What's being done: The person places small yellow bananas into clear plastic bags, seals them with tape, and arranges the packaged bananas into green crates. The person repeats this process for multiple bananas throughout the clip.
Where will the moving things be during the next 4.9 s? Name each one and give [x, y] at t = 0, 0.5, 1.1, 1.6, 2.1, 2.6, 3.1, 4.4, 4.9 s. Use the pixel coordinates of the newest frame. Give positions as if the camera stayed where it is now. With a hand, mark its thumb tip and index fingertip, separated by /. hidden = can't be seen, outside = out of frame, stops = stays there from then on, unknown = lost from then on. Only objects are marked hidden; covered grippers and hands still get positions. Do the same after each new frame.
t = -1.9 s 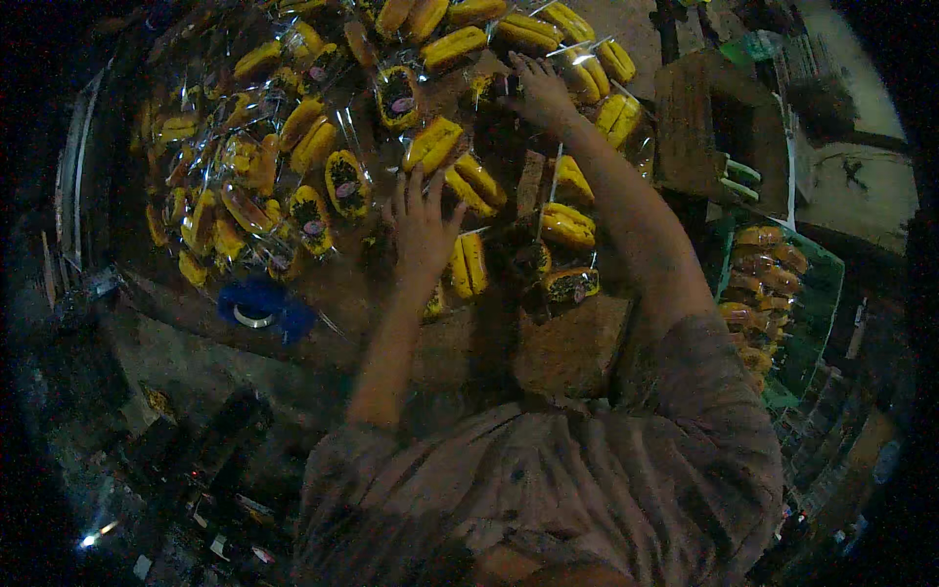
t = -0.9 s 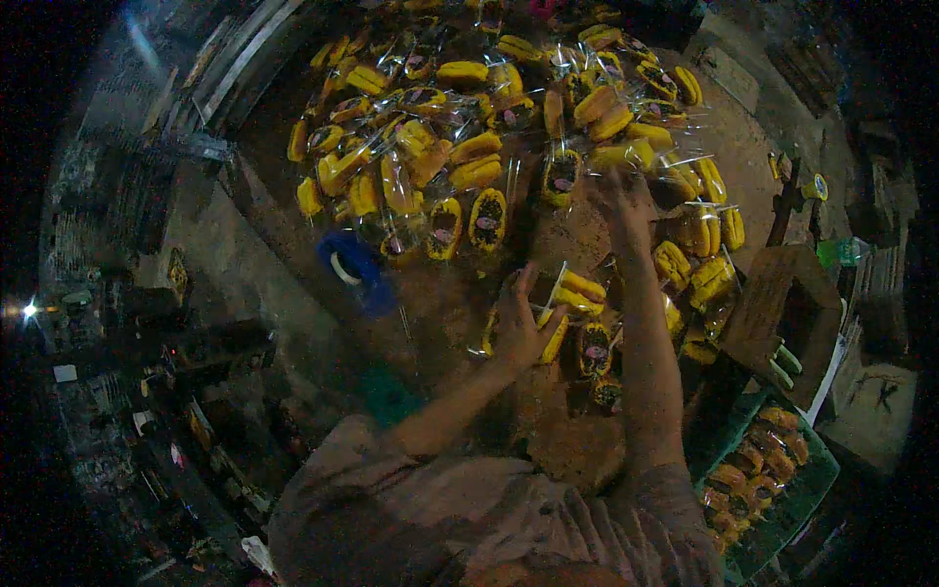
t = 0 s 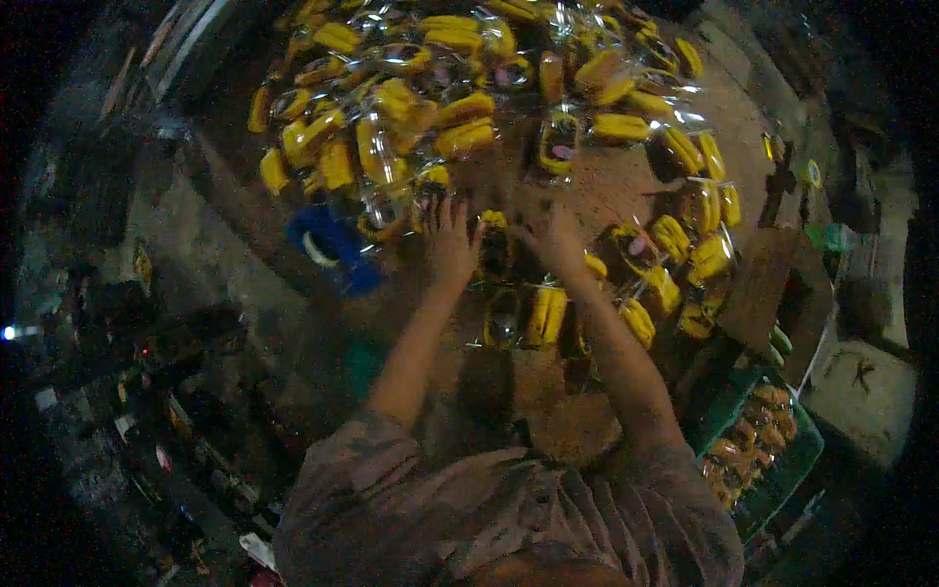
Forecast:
wrapped bun with sprinkles: [559, 142] [559, 142] [537, 186] [540, 172] stops
wrapped yellow bun: hidden [650, 107] [697, 171] [681, 147] [664, 145] [715, 221] stops
bunch of wrapped buns: hidden hidden hidden [648, 188] [610, 246] [599, 289] [632, 304] [701, 397] [746, 520]
left hand: [478, 226]/[465, 209] [545, 195]/[531, 165] [575, 156]/[576, 134] [652, 228]/[656, 191] [595, 288]/[610, 263] [590, 312]/[594, 287] [595, 295]/[607, 264] [694, 378]/[695, 368] [723, 525]/[755, 488]
right hand: [518, 222]/[551, 186] [643, 133]/[663, 120] [648, 179]/[666, 163] [707, 197]/[729, 186] [660, 169]/[673, 134] [669, 318]/[678, 292] [654, 309]/[657, 299] [671, 438]/[712, 432] [741, 544]/[747, 531]

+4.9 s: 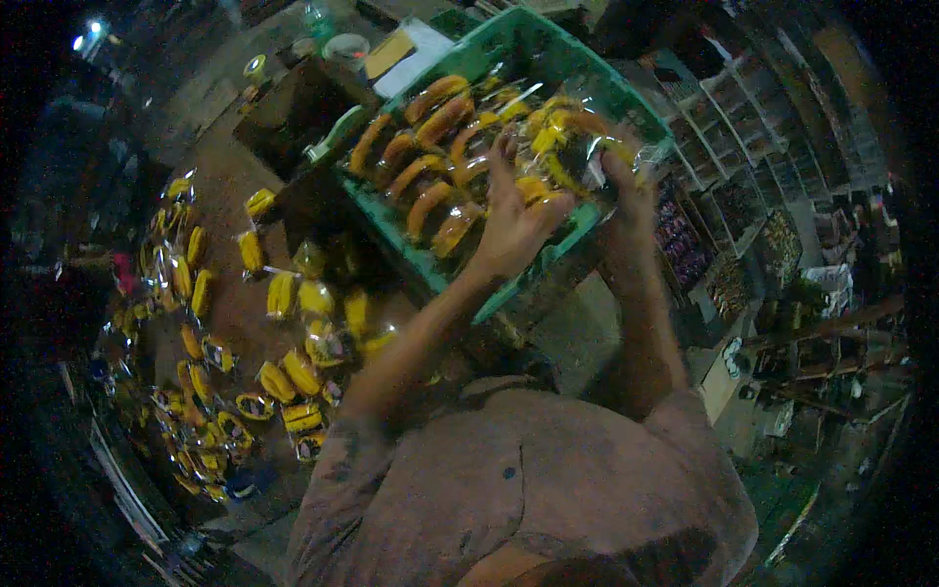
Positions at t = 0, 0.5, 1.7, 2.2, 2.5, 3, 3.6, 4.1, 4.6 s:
bunch of wrapped buns: [565, 147] [568, 144] [588, 157] [588, 157] [588, 157] hidden hidden hidden hidden
bunch of wrapped buns: hidden hidden [373, 352] [503, 343] [542, 281] [605, 83] [567, 95] [577, 100] hidden
left hand: [560, 195]/[507, 141] [594, 178]/[588, 176] [365, 344]/[376, 339] [505, 347]/[478, 312] [570, 317]/[508, 232] [554, 129]/[547, 111] [552, 136]/[545, 140] [554, 221]/[540, 193] [364, 365]/[342, 379]
right hand: [600, 155]/[605, 134] [597, 146]/[596, 116] [393, 366]/[370, 351] [553, 368]/[515, 343] [567, 336]/[533, 247] [600, 100]/[631, 65] [571, 115]/[585, 69] [586, 101]/[592, 76] [404, 333]/[380, 304]

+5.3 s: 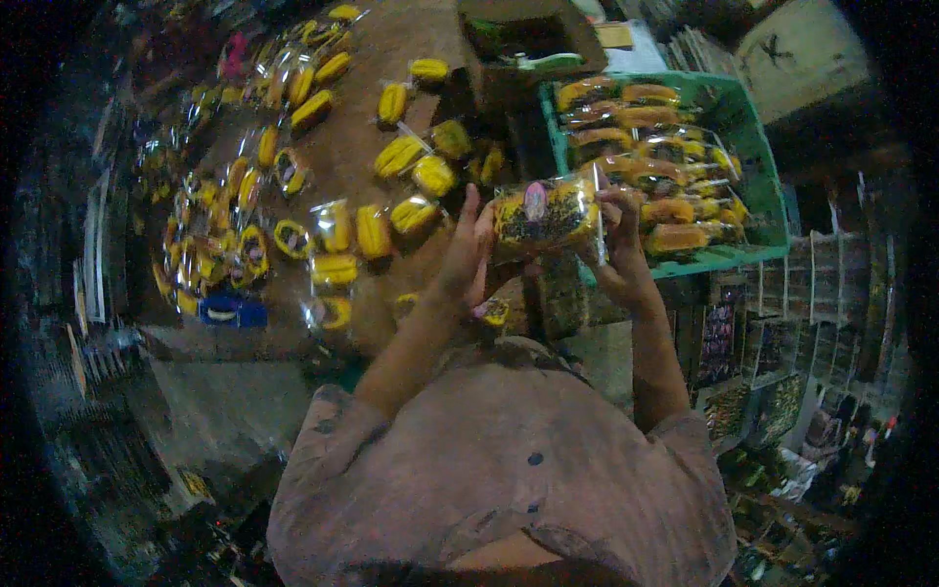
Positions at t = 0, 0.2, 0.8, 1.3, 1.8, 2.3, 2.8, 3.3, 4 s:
bunch of wrapped buns: [546, 214] [620, 191] [765, 127] [728, 109] [708, 120] hidden hidden hidden hidden
bunch of wrapped buns: hidden hidden hidden hidden hidden [443, 267] [409, 298] stops
left hand: [483, 196]/[522, 195] [584, 187]/[585, 168] [707, 140]/[705, 121] [700, 164]/[696, 155] [693, 159]/[686, 151] [679, 254]/[686, 233] [429, 309]/[394, 299] [416, 302]/[401, 303] [391, 239]/[364, 223]
right hand: [572, 242]/[597, 191] [642, 226]/[672, 178] [774, 127]/[767, 122] [714, 124]/[735, 96] [697, 133]/[719, 112] [710, 122]/[716, 114] [476, 309]/[482, 270] [476, 196]/[497, 172] [480, 194]/[482, 158]

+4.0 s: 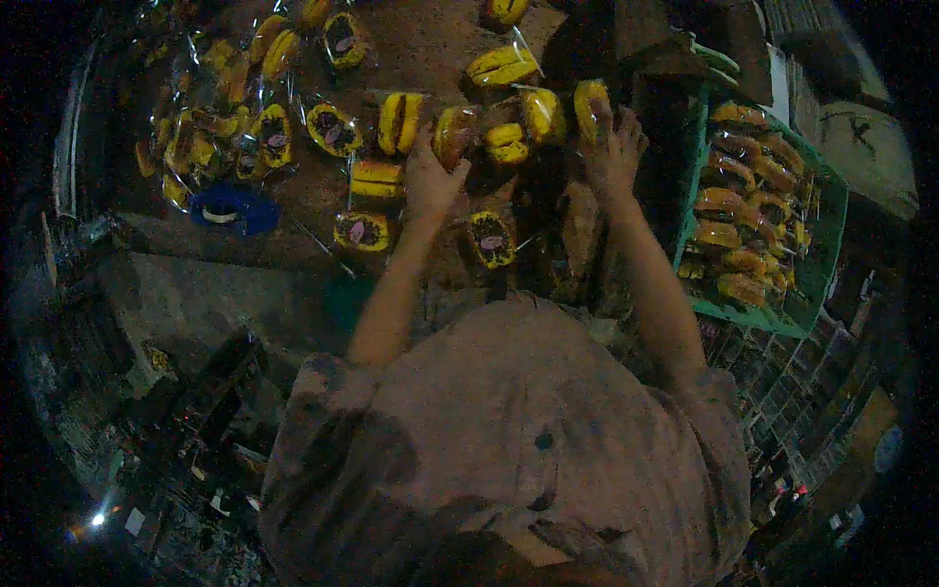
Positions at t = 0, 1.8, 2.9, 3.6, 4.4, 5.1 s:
wrapped bun with sprinkles: [361, 230] [361, 230] [364, 238] [397, 239] [394, 174] [453, 233]
bunch of wrapped buns: [490, 238] [490, 238] [490, 238] [476, 255] [552, 189] [621, 241]
wrapped yellow bun: [453, 135] [452, 187] [452, 187] [452, 187] [452, 187] hidden
wrapped yellow bun: [377, 179] [401, 183] [379, 165] [379, 165] [356, 180] [417, 214]
left hand: [460, 161]/[426, 132] [419, 213]/[380, 173] [380, 241]/[344, 231] [417, 249]/[372, 234] [370, 201]/[377, 165] [422, 245]/[458, 219]
right hand: [578, 141]/[597, 106] [554, 18]/outside [549, 234]/[586, 204] [484, 282]/[504, 229] [547, 207]/[573, 181] [582, 274]/[598, 259]

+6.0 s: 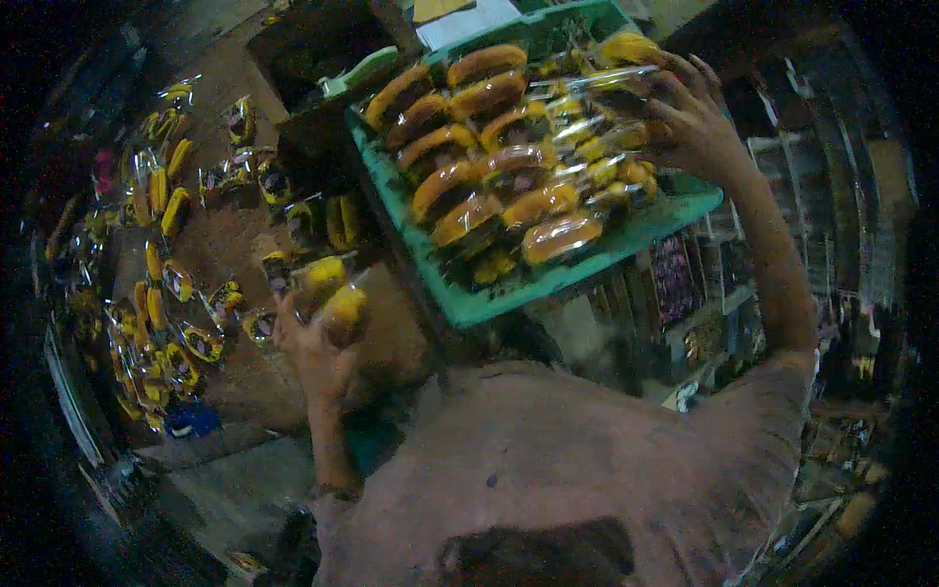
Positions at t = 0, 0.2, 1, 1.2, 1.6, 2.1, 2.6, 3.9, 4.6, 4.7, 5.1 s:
green plastic crate: [531, 158] [531, 158] [531, 158] [531, 158] [531, 158] [531, 158] [531, 158] [542, 150] [548, 183] [556, 188] [549, 193]
wrapped bun with sprinkles: [340, 311] [380, 316] [627, 191] [653, 181] [710, 175] [638, 161] [601, 167] hidden hidden hidden hidden
bunch of wrapped buns: [624, 73] [573, 55] [601, 58] [601, 58] [601, 58] [601, 58] [601, 58] hidden hidden hidden hidden
wrapped yellow bun: [318, 279] [356, 276] [642, 174] [660, 170] [694, 135] [651, 128] [601, 133] hidden hidden hidden hidden
left hand: [365, 330]/[331, 304] [416, 331]/[358, 308] [629, 210]/[601, 186] [612, 181]/[622, 171] [587, 153]/[606, 122] [574, 95]/[573, 81] [568, 254]/[564, 213] [361, 219]/[346, 225] [370, 166]/[407, 176] [378, 151]/[411, 170] [424, 71]/[435, 92]
right hand: [642, 151]/[636, 95] [623, 118]/[579, 78] [650, 242]/[644, 147] [674, 215]/[661, 138] [736, 196]/[702, 125] [661, 182]/[627, 107] [623, 185]/[588, 122] [653, 91]/[650, 90] [710, 167]/[701, 171] [718, 193]/[707, 195] [661, 285]/[646, 301]

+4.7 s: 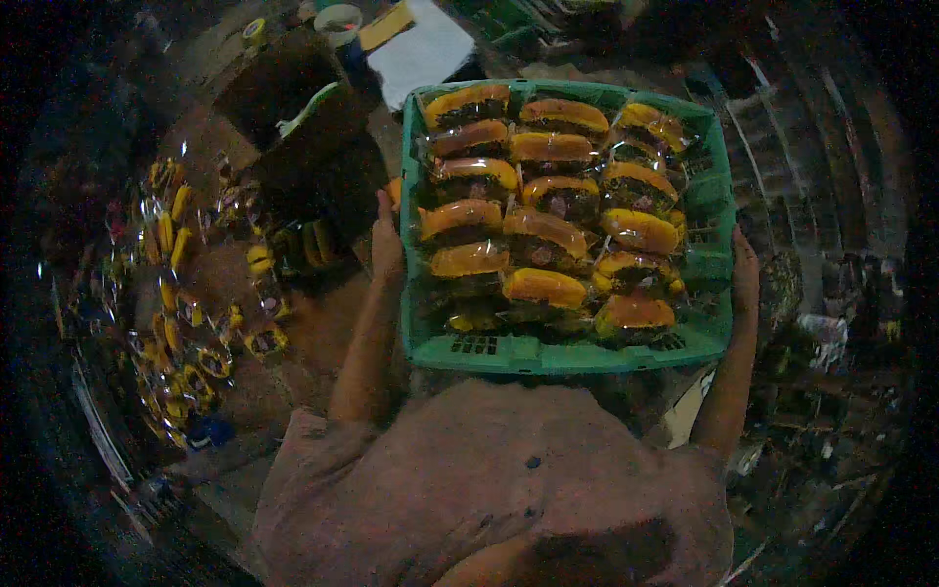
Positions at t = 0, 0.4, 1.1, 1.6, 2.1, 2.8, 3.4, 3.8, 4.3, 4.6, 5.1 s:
green plastic crate: [565, 227] [564, 229] [572, 236] [590, 237] [540, 223] [532, 251] [492, 83] [479, 77] [488, 109] [469, 108] [469, 108]
left hand: [374, 193]/[411, 206] [418, 88]/[432, 109] [541, 59]/[536, 79] [579, 79]/[569, 97] [563, 90]/[543, 109] [547, 136]/[544, 145] [513, 16]/[488, 21] outside [521, 11]/[487, 11] outside outside
right hand: [733, 227]/[721, 222] [668, 323]/[653, 329] [608, 350]/[588, 340] [595, 356]/[574, 348] [540, 371]/[527, 364] [500, 403]/[471, 394] [405, 237]/[382, 245] [384, 252]/[359, 257] [392, 266]/[365, 288] [414, 132]/[379, 156] outside

